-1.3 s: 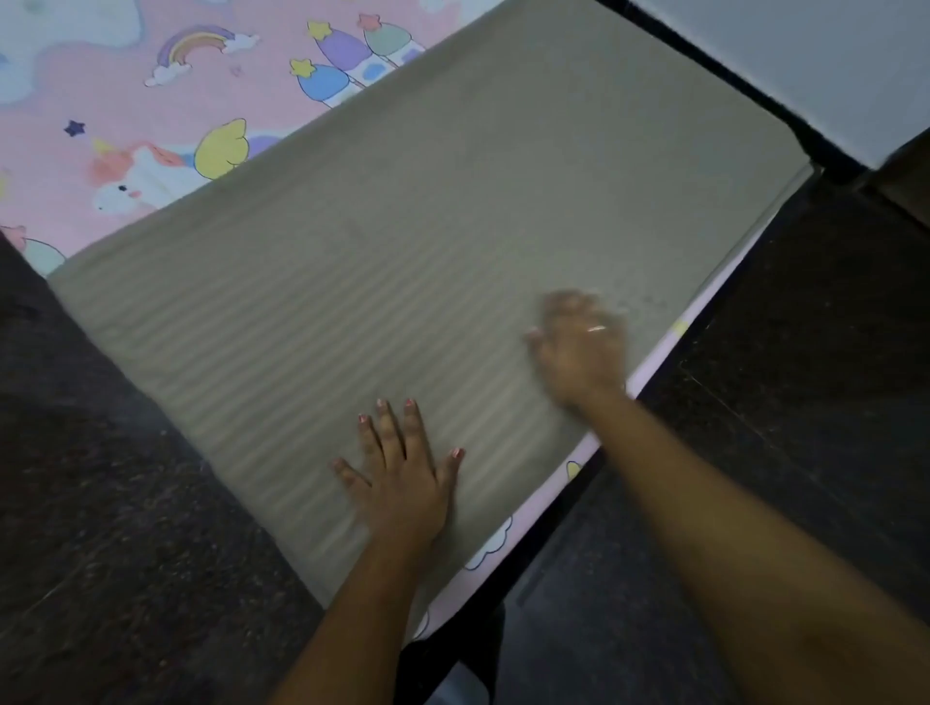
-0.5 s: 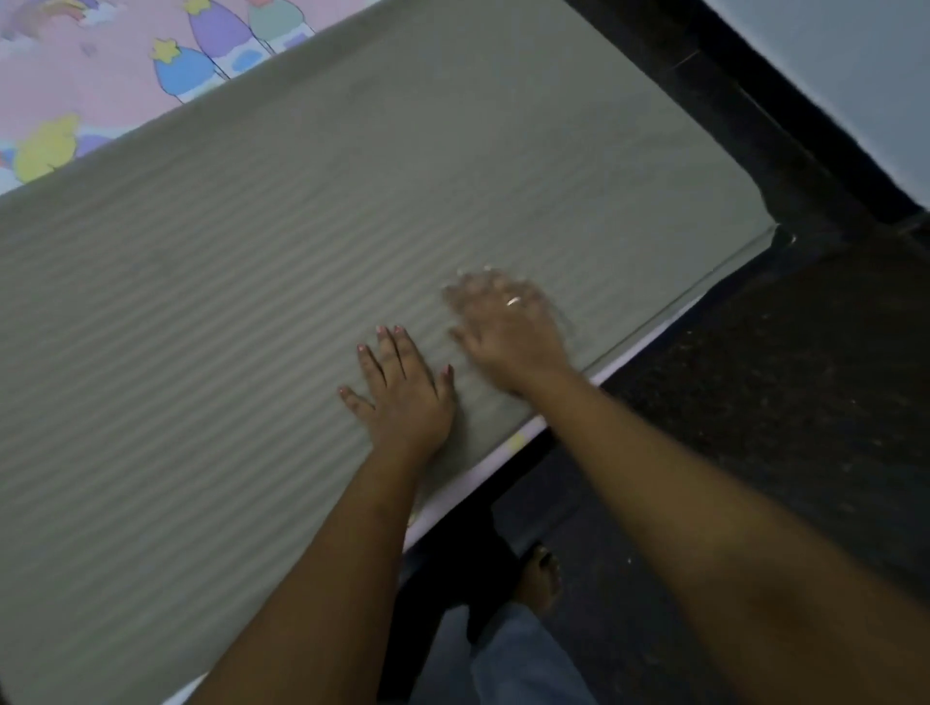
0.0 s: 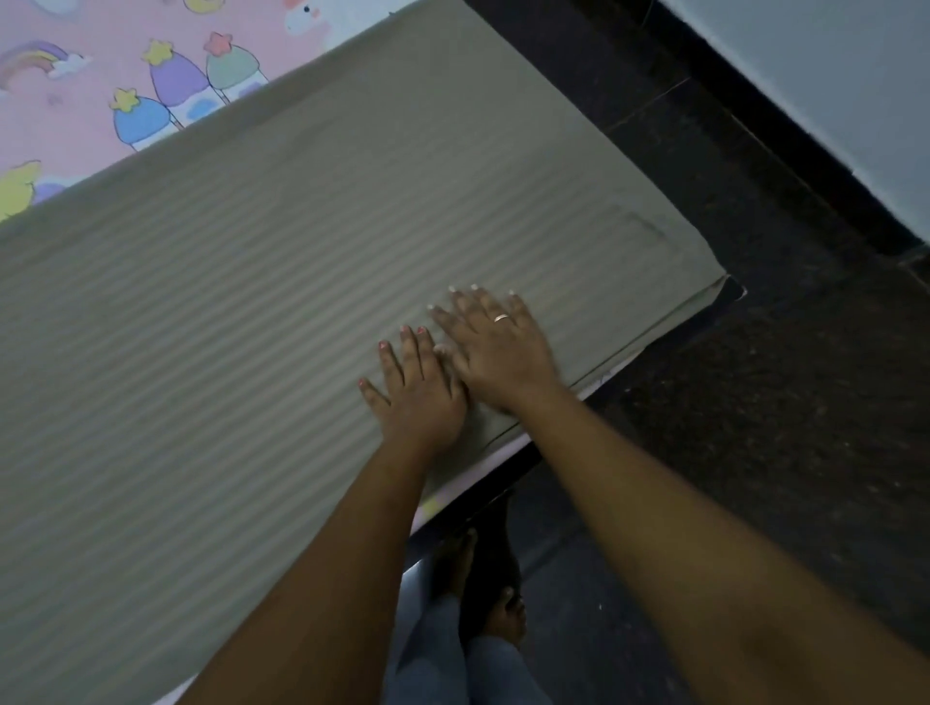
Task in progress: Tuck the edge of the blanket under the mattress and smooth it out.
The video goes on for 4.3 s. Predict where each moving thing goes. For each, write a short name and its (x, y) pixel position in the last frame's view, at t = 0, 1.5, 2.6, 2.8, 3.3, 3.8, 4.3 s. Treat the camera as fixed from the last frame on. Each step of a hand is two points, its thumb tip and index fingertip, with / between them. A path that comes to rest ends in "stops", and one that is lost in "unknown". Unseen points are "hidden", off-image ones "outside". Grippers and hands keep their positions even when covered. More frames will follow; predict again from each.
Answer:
left hand: (457, 364)/(417, 325) (414, 125)/(380, 98) (632, 293)/(621, 244) (524, 224)/(510, 174) outside unknown
right hand: (443, 343)/(440, 300) (433, 85)/(434, 45) (697, 271)/(702, 292) (685, 275)/(685, 287) outside unknown

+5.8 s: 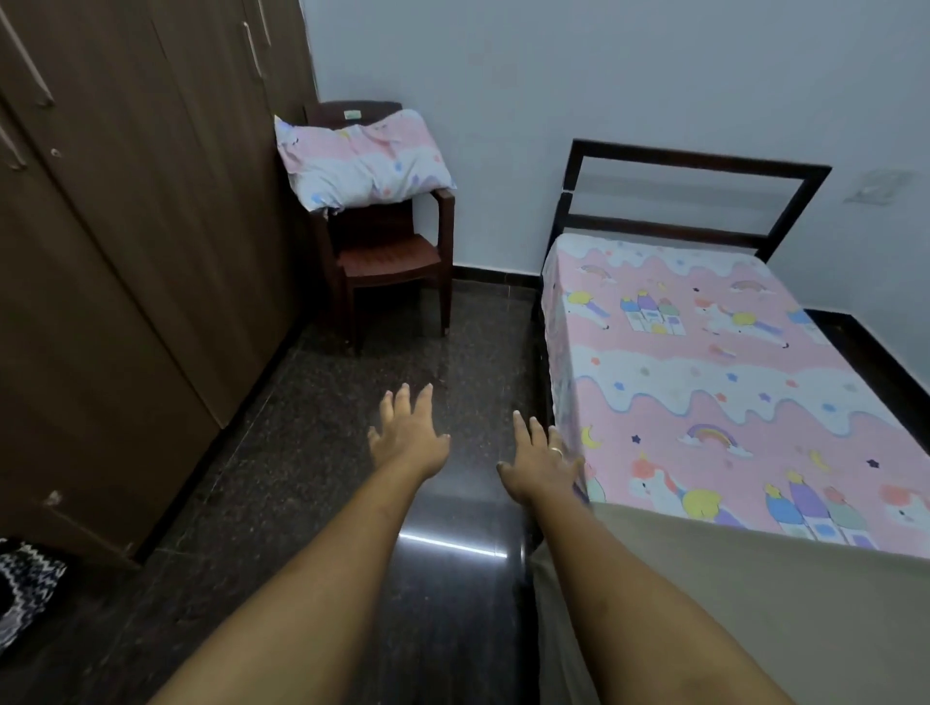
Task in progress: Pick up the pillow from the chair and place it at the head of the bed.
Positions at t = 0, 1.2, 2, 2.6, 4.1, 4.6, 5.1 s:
pink and white patterned pillow: (365, 161) (365, 161) (365, 161) (363, 156) (374, 149) (463, 167) (584, 194)
left hand: (444, 427)/(423, 378) (334, 156)/(317, 149) (338, 172)/(335, 189) (351, 169)/(354, 199) (331, 83)/(328, 89) (448, 91)/(449, 99) (606, 110)/(607, 120)
right hand: (501, 458)/(521, 408) (380, 164)/(387, 142) (354, 141)/(357, 132) (341, 134)/(342, 129) (408, 123)/(409, 134) (504, 154)/(504, 167) (622, 188)/(616, 201)

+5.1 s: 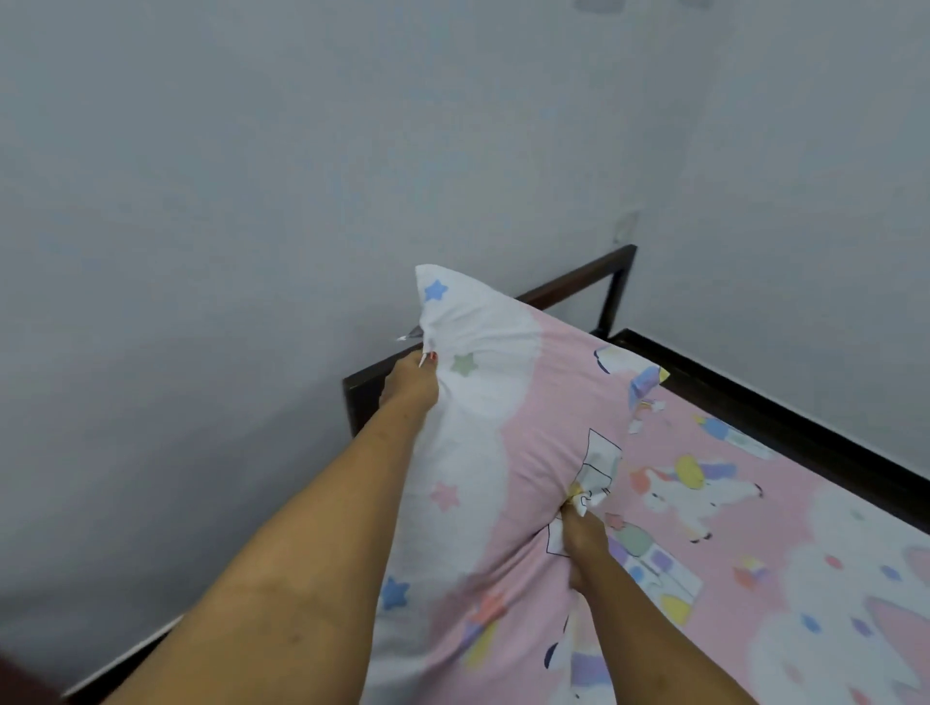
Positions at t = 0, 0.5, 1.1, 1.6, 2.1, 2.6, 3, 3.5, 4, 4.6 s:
pink and white patterned pillow: (480, 531) (557, 454) (571, 428) (556, 454) (550, 452) (553, 449) (551, 458) (555, 455) (556, 464) (564, 465)
left hand: (430, 350)/(429, 357) (568, 297)/(566, 307) (595, 299)/(592, 307) (543, 412)/(532, 398) (531, 412)/(509, 402) (544, 422)/(528, 396) (585, 436)/(576, 398) (594, 433)/(581, 395) (603, 455)/(595, 415) (555, 388)/(550, 392)
right hand: (562, 495)/(556, 514) (625, 445)/(618, 461) (635, 425)/(629, 451) (601, 454)/(620, 471) (608, 441)/(629, 450) (624, 444)/(639, 455) (655, 426)/(651, 452) (656, 422)/(654, 428) (664, 436)/(660, 440) (656, 442)/(659, 444)

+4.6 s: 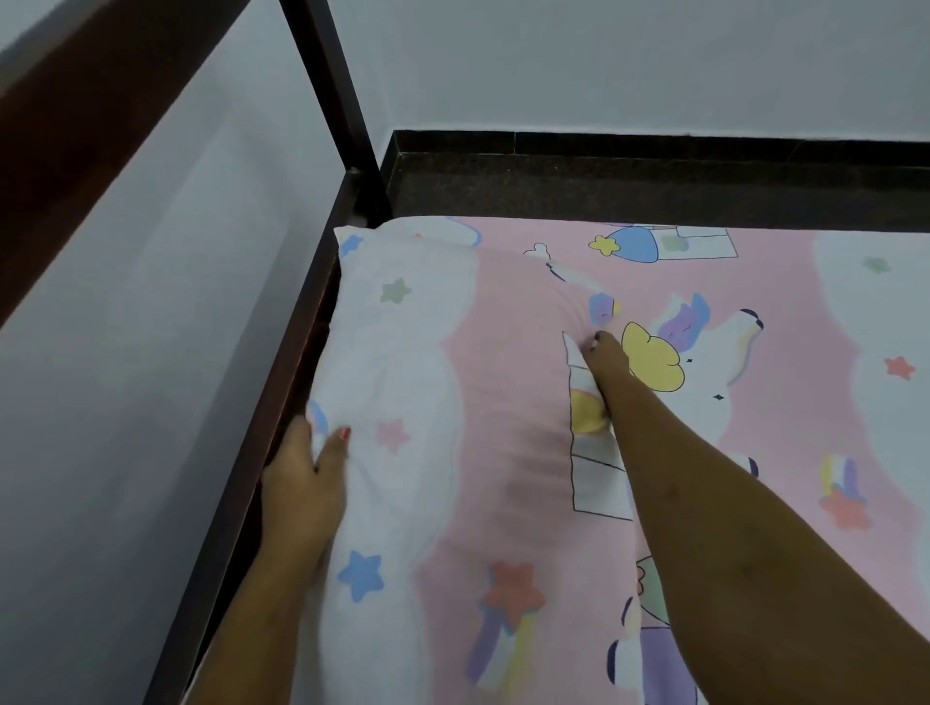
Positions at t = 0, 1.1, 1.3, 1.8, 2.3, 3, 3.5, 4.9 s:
pink and white patterned pillow: (465, 516) (420, 503) (419, 501) (405, 511) (384, 543) (383, 543) (383, 543) hidden
left hand: (341, 426)/(337, 433) (371, 267)/(316, 249) (370, 260)/(346, 264) (456, 423)/(420, 365) (469, 617)/(429, 538) outside outside outside
right hand: (583, 346)/(585, 341) (552, 316)/(577, 298) (552, 326)/(581, 320) (513, 372)/(538, 343) (485, 551)/(538, 483) outside outside outside

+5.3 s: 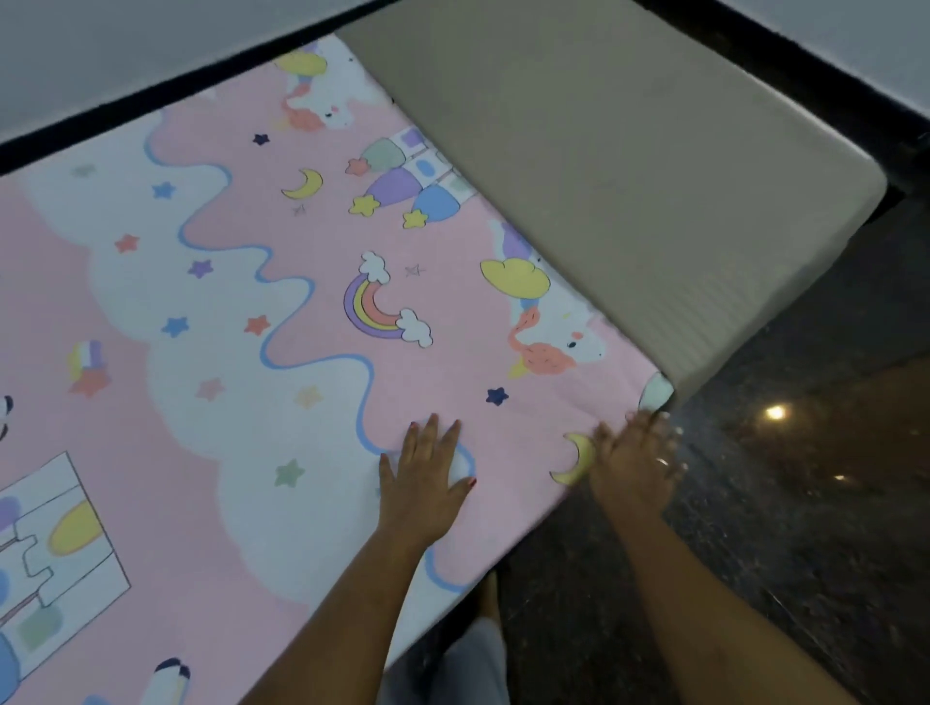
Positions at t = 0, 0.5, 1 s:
left hand: (471, 467)/(455, 413) (426, 253)/(415, 224) (549, 289)/(542, 272)
right hand: (605, 425)/(650, 407) (451, 248)/(462, 222) (556, 297)/(577, 294)

